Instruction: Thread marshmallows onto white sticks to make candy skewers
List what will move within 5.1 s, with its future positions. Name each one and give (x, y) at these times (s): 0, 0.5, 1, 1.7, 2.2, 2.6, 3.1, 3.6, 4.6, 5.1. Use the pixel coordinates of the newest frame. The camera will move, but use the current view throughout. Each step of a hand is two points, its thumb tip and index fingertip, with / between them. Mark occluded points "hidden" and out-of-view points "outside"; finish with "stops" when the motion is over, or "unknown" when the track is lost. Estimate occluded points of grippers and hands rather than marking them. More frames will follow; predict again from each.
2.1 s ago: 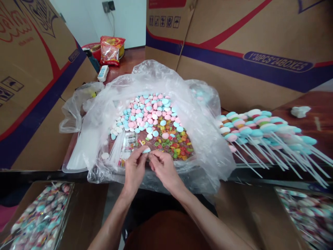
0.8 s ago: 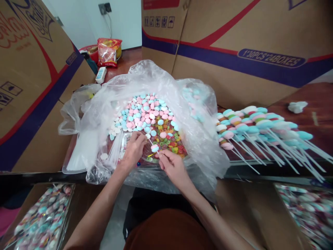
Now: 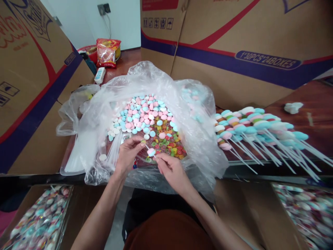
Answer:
white stick with blue-white marshmallow: (151, 152) (160, 152) (163, 148) (165, 149) (156, 154) (155, 154) (153, 153) (159, 149) (162, 152) (158, 152)
green candy ring: (143, 143) (158, 150) (161, 144) (163, 144) (153, 150) (152, 150) (150, 148) (157, 145) (159, 149) (155, 149)
white marshmallow: (146, 137) (146, 137) (147, 137) (152, 135) (143, 140) (145, 142) (148, 144) (156, 142) (157, 146) (153, 145)
left hand: (146, 143)/(144, 140) (155, 150)/(159, 146) (145, 139)/(148, 137) (154, 137)/(152, 129) (147, 142)/(145, 139) (148, 145)/(147, 139) (147, 148)/(150, 141) (147, 145)/(151, 140) (148, 139)/(148, 138) (148, 140)/(150, 138)
right hand: (157, 158)/(158, 168) (161, 155)/(162, 165) (166, 153)/(168, 164) (167, 153)/(169, 163) (161, 158)/(163, 169) (160, 158)/(164, 168) (156, 156)/(159, 165) (162, 152)/(164, 162) (165, 157)/(168, 167) (161, 156)/(165, 167)

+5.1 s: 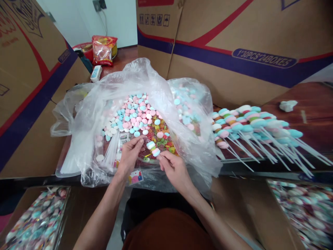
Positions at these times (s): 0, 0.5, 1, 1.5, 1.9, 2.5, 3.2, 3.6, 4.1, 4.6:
white stick with blue-white marshmallow: (156, 152) (156, 153) (166, 150) (160, 152) (156, 153) (156, 152) (163, 151) stops
green candy ring: (153, 149) (153, 149) (164, 146) (157, 148) (153, 149) (154, 150) (161, 147) (160, 147) stops
white marshmallow: (150, 145) (151, 146) (162, 142) (155, 144) (151, 145) (152, 148) (159, 144) (158, 143) stops
red candy ring: hidden hidden hidden (151, 137) (149, 140) (149, 146) (157, 140) (156, 140) stops
left hand: (145, 139)/(147, 137) (142, 139)/(144, 139) (151, 139)/(156, 137) (151, 138)/(149, 136) (149, 139)/(147, 138) (152, 144)/(146, 142) (137, 136)/(142, 131) (139, 133)/(141, 129) (137, 126)/(138, 123) (138, 131)/(138, 127)
right hand: (159, 156)/(163, 167) (160, 157)/(163, 168) (168, 155)/(168, 164) (164, 156)/(166, 166) (161, 157)/(160, 164) (161, 157)/(162, 166) (166, 155)/(166, 164) (165, 155)/(167, 165) stops

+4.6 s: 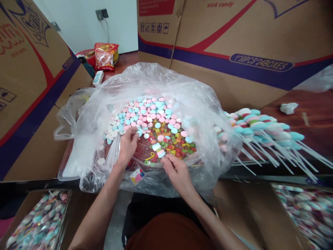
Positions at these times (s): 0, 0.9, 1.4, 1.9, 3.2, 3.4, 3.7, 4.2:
white stick with blue-white marshmallow: (161, 153) (159, 155) (157, 156) (154, 154) (243, 144) hidden hidden hidden
white marshmallow: (156, 147) (154, 149) (152, 149) (150, 148) hidden hidden hidden hidden
red candy ring: (154, 143) (151, 145) (149, 146) (148, 145) hidden hidden hidden hidden
light blue marshmallow: (139, 133) (142, 139) (144, 140) (145, 142) hidden hidden hidden hidden
left hand: (138, 134)/(139, 130) (142, 139)/(144, 136) (143, 141)/(144, 137) (143, 143)/(147, 138) (137, 147)/(136, 143) (128, 148)/(129, 145) (124, 148)/(127, 146) (105, 147)/(107, 144)
right hand: (163, 158)/(166, 168) (161, 159)/(165, 169) (160, 160)/(164, 170) (157, 158)/(160, 168) (255, 139)/(246, 150) (235, 137)/(231, 141) (203, 155)/(195, 151) (118, 157)/(116, 156)

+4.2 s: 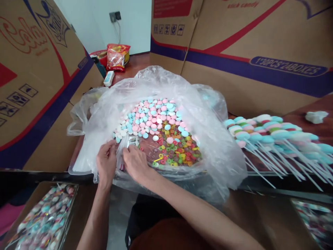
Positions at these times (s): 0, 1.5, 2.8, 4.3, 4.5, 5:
white stick: hidden (162, 150) (155, 151) (173, 149) (168, 150) (168, 150)
blue-white marshmallow: hidden (146, 136) (147, 141) (173, 148) (168, 150) (168, 149)
left hand: (115, 146)/(116, 142) (144, 138)/(149, 137) (149, 142)/(149, 138) (159, 142)/(162, 142) (154, 140)/(156, 140) (158, 141)/(161, 139)
right hand: (127, 156)/(124, 155) (165, 159)/(163, 161) (161, 158)/(154, 156) (176, 154)/(171, 160) (173, 155)/(170, 163) (172, 155)/(172, 165)

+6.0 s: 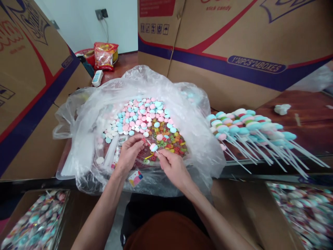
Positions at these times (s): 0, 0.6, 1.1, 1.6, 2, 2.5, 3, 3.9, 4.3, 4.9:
red candy ring: (145, 141) (145, 142) (144, 143) (150, 146) (156, 141) (154, 142) stops
left hand: (144, 141)/(144, 138) (144, 142)/(146, 139) (143, 141)/(143, 140) (149, 146)/(145, 145) (144, 135)/(148, 133) (142, 132)/(143, 126) (144, 130)/(148, 128) (145, 133)/(148, 130) (145, 130)/(145, 129) (144, 134)/(144, 130)

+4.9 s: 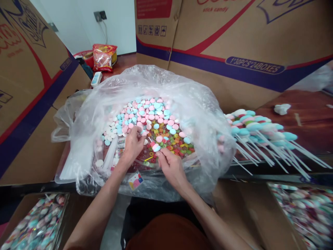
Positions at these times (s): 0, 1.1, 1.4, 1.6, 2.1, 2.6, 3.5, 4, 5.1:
white stick: (157, 148) (152, 150) (150, 149) (150, 148) (164, 150) (163, 151) (164, 150) (162, 152) (156, 156)
blue-white marshmallow: (156, 147) (151, 149) (149, 147) (148, 146) (162, 148) (162, 149) (162, 149) (161, 151) (154, 154)
red candy ring: (152, 144) (148, 146) (146, 145) (150, 145) (160, 144) (159, 146) (159, 146) (158, 147) (151, 152)
pale pink-blue marshmallow: (144, 133) (144, 140) (144, 141) (146, 143) (157, 141) (157, 142) (157, 142) (154, 144) (148, 148)
left hand: (144, 136)/(143, 132) (144, 143)/(147, 138) (143, 144)/(147, 138) (144, 144)/(148, 140) (143, 152)/(147, 149) (146, 147)/(152, 143) (151, 149)/(152, 150) (142, 142)/(141, 141) (145, 142)/(144, 141)
right hand: (158, 152)/(161, 163) (155, 154)/(154, 161) (152, 152)/(153, 159) (151, 150)/(152, 156) (164, 152)/(167, 163) (164, 153)/(166, 163) (165, 153)/(166, 163) (163, 155)/(165, 165) (160, 158)/(160, 166)

